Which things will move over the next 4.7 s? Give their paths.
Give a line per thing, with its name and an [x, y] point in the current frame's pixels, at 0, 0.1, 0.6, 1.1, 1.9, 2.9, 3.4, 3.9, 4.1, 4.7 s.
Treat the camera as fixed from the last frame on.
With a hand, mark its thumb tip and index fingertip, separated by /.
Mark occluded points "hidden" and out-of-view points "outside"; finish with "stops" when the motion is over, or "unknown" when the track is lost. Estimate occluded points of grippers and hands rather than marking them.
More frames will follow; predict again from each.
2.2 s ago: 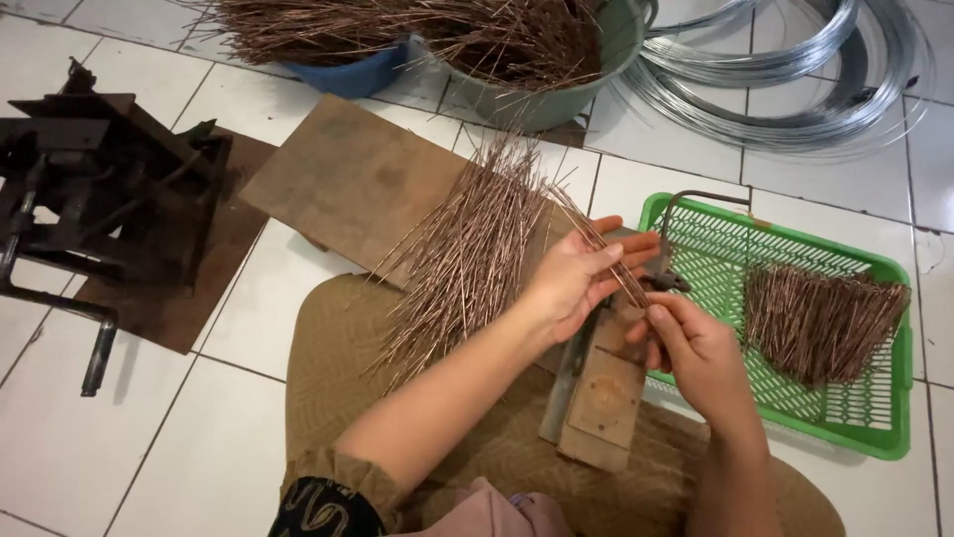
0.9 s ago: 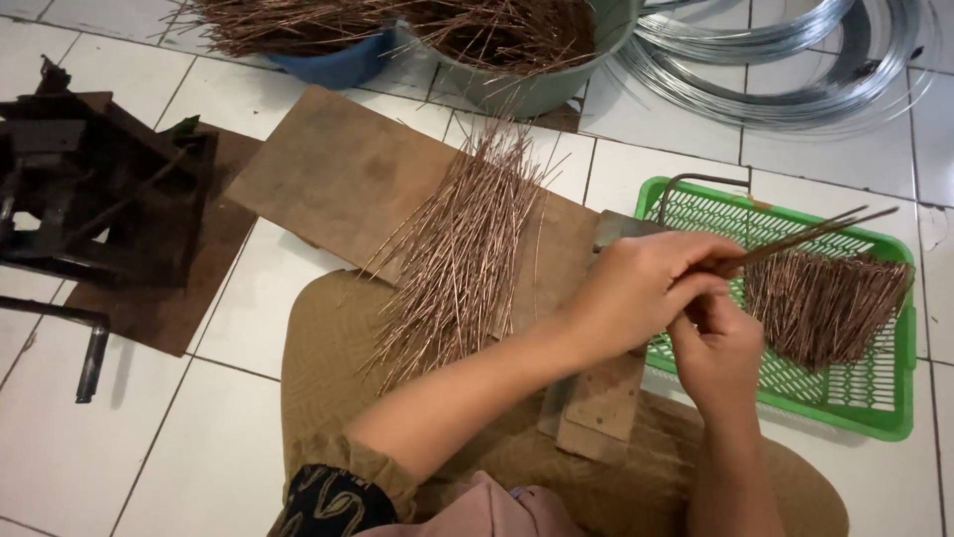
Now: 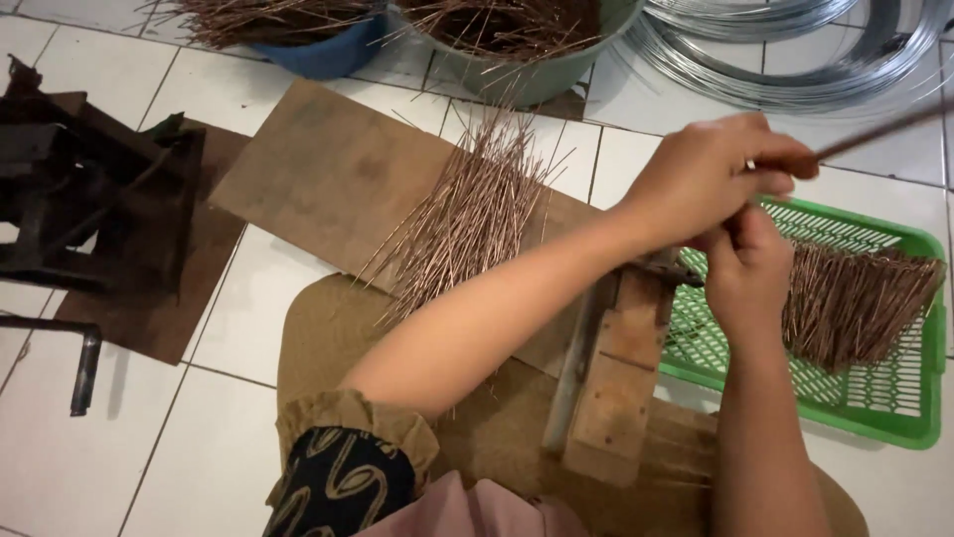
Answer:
small bundle of copper wires: [827, 152] [818, 122] [705, 154] [663, 221] [653, 255] [652, 256] [665, 240] [638, 316] [635, 348] [633, 338]
bent metal lever of wire bender: [686, 171] [686, 171] [686, 171] [686, 171] [686, 171] [686, 175] [743, 130] [782, 266] [776, 375] [727, 263]
left hand: [787, 183]/[814, 169] [784, 154]/[807, 143] [714, 156]/[723, 154] [680, 207]/[679, 199] [674, 242]/[669, 231] [644, 302]/[601, 256] [643, 296]/[594, 245] [632, 285]/[587, 242] [646, 295]/[589, 243] [670, 307]/[589, 245]
right hand: [709, 220]/[711, 233] [700, 203]/[699, 205] [669, 209]/[671, 210] [694, 187]/[676, 190] [667, 196]/[669, 190] [690, 183]/[707, 172] [730, 119]/[797, 82] [848, 410]/[842, 482] outside unknown

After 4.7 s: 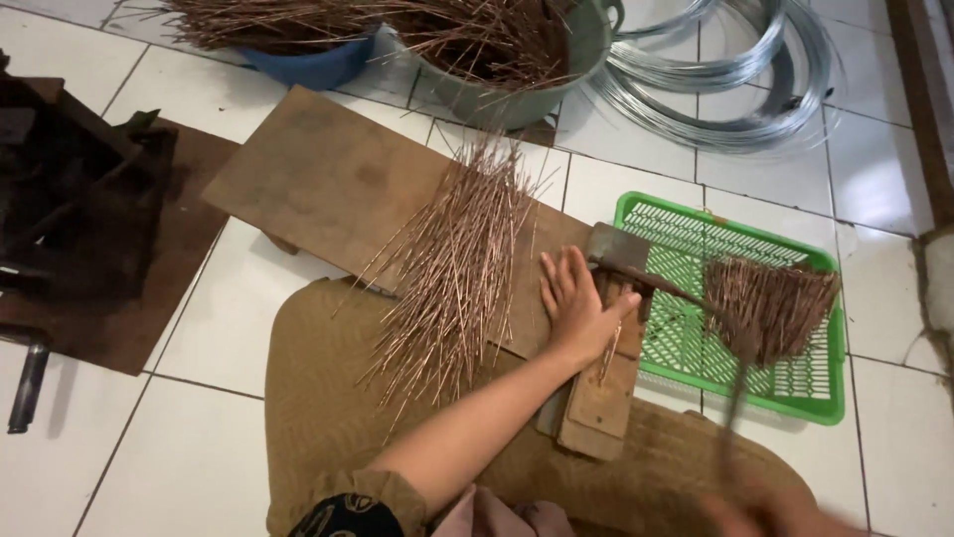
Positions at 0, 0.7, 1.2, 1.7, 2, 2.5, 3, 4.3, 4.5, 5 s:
small bundle of copper wires: [614, 331] [619, 324] [623, 323] [643, 335] [633, 286] [722, 244] hidden hidden hidden hidden
bent metal lever of wire bender: [682, 271] [648, 203] stops
left hand: [647, 302]/[573, 251] [639, 300]/[632, 250] [646, 303]/[644, 270] [656, 306]/[643, 269] [632, 291]/[605, 241] [658, 342]/[624, 245] [642, 324]/[610, 256] [423, 256]/[422, 255] [403, 253]/[402, 248] [573, 275]/[594, 271]

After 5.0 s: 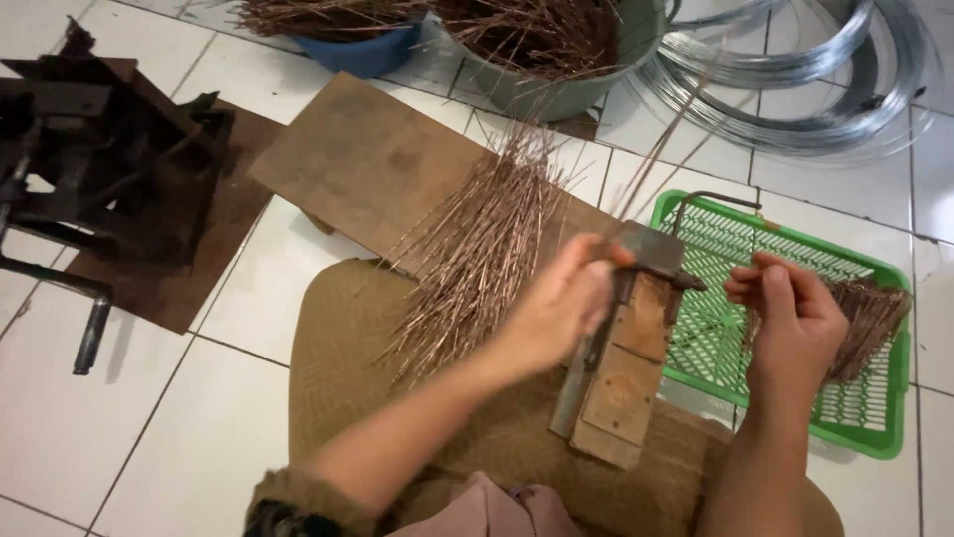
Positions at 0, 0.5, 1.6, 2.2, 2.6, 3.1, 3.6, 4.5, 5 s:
small bundle of copper wires: [653, 167] [725, 193] [726, 259] [699, 249] [685, 274] [635, 248] [624, 249] [671, 272] [776, 262]
left hand: [604, 259]/[627, 258] [709, 286]/[714, 271] [717, 306]/[740, 280] [715, 278]/[741, 241] [714, 287]/[717, 211] [659, 245]/[660, 221] [649, 252]/[650, 229] [687, 258]/[707, 251] [780, 302]/[795, 257]
right hand: [768, 269]/[749, 261] [689, 315]/[693, 274] [649, 335]/[650, 312] [668, 316]/[651, 299] [665, 304]/[644, 289] [670, 316]/[654, 293] [674, 323]/[664, 308] [692, 316]/[656, 311] [695, 316]/[694, 320]

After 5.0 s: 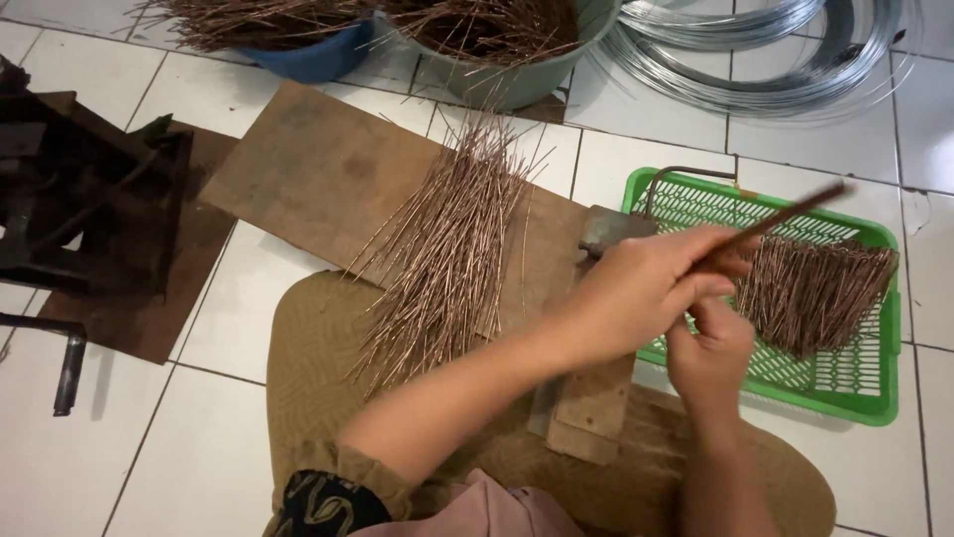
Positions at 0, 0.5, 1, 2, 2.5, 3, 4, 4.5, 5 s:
small bundle of copper wires: [738, 242] [739, 277] [776, 124] [634, 229] [630, 247] [628, 245] [630, 240] [635, 231] [614, 303]
bent metal lever of wire bender: [660, 173] [660, 173] [660, 173] [660, 173] [660, 173] [660, 173] [664, 166] [700, 122] [793, 168]
left hand: [736, 289]/[749, 239] [711, 295]/[733, 282] [745, 160]/[765, 160] [657, 216]/[642, 205] [653, 235]/[642, 226] [649, 236]/[636, 234] [635, 294]/[574, 230] [626, 282]/[565, 226] [634, 274]/[569, 225]
right hand: [667, 302]/[667, 306] [655, 307]/[659, 325] [674, 208]/[673, 213] [658, 175]/[653, 172] [640, 191]/[639, 183] [638, 191]/[640, 183] [672, 155]/[687, 161] [700, 117]/[754, 83] [901, 231]/outside

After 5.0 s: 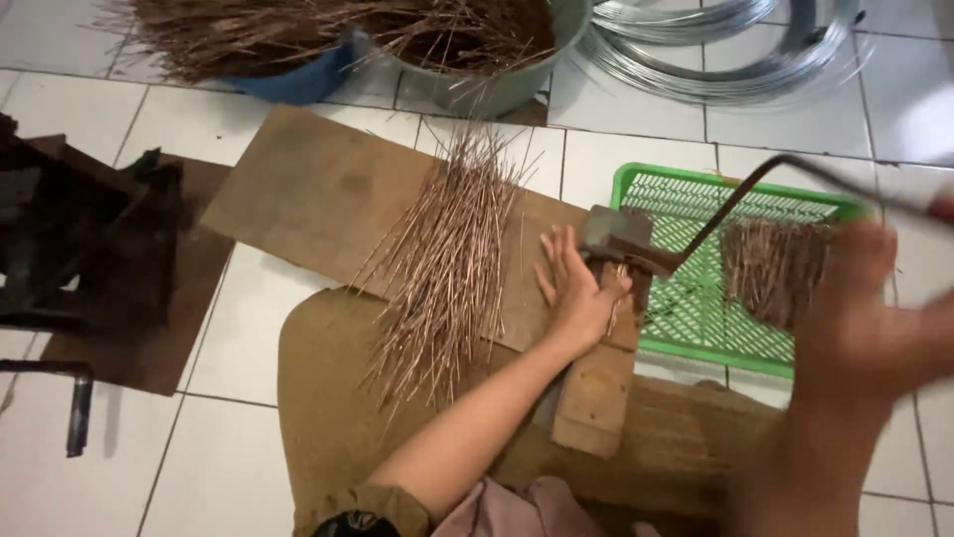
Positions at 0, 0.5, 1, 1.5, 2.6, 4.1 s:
small bundle of copper wires: [616, 298] [619, 316] [616, 314] [618, 318] [639, 307] hidden
bent metal lever of wire bender: [775, 161] [720, 369] [718, 371] hidden [649, 172] [649, 172]
left hand: [632, 269]/[564, 226] [629, 283]/[565, 227] [628, 278]/[571, 225] [627, 282]/[595, 218] [650, 286]/[646, 255] [599, 278]/[572, 228]
right hand: [880, 211]/[934, 205] [650, 518]/[706, 525] [665, 515]/[688, 482] unknown

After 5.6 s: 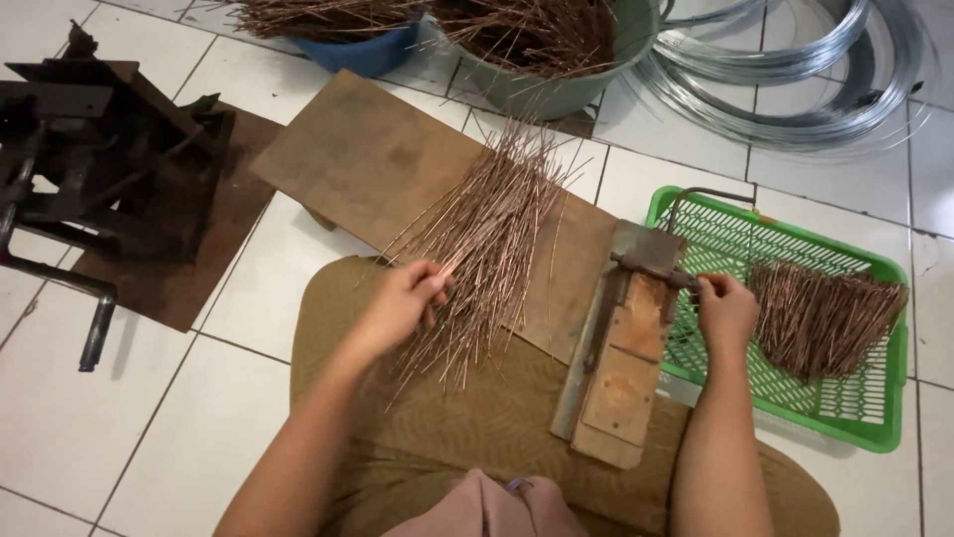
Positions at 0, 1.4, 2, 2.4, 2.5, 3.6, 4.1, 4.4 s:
small bundle of copper wires: [474, 245] [612, 222] [658, 217] [625, 238] [619, 245] [637, 267] [807, 284] [755, 275]
left hand: [443, 281]/[450, 281] [634, 216]/[629, 198] [676, 243]/[695, 221] [644, 241]/[639, 211] [637, 242]/[637, 219] [650, 250]/[671, 233] [773, 313]/[794, 272] [745, 295]/[752, 292]
right hand: [701, 282]/[700, 277] [650, 305]/[634, 282] [656, 303]/[639, 286] [666, 310]/[644, 292] [662, 314]/[645, 298] [684, 315]/[640, 307] [709, 320]/[705, 332] [676, 314]/[682, 333]

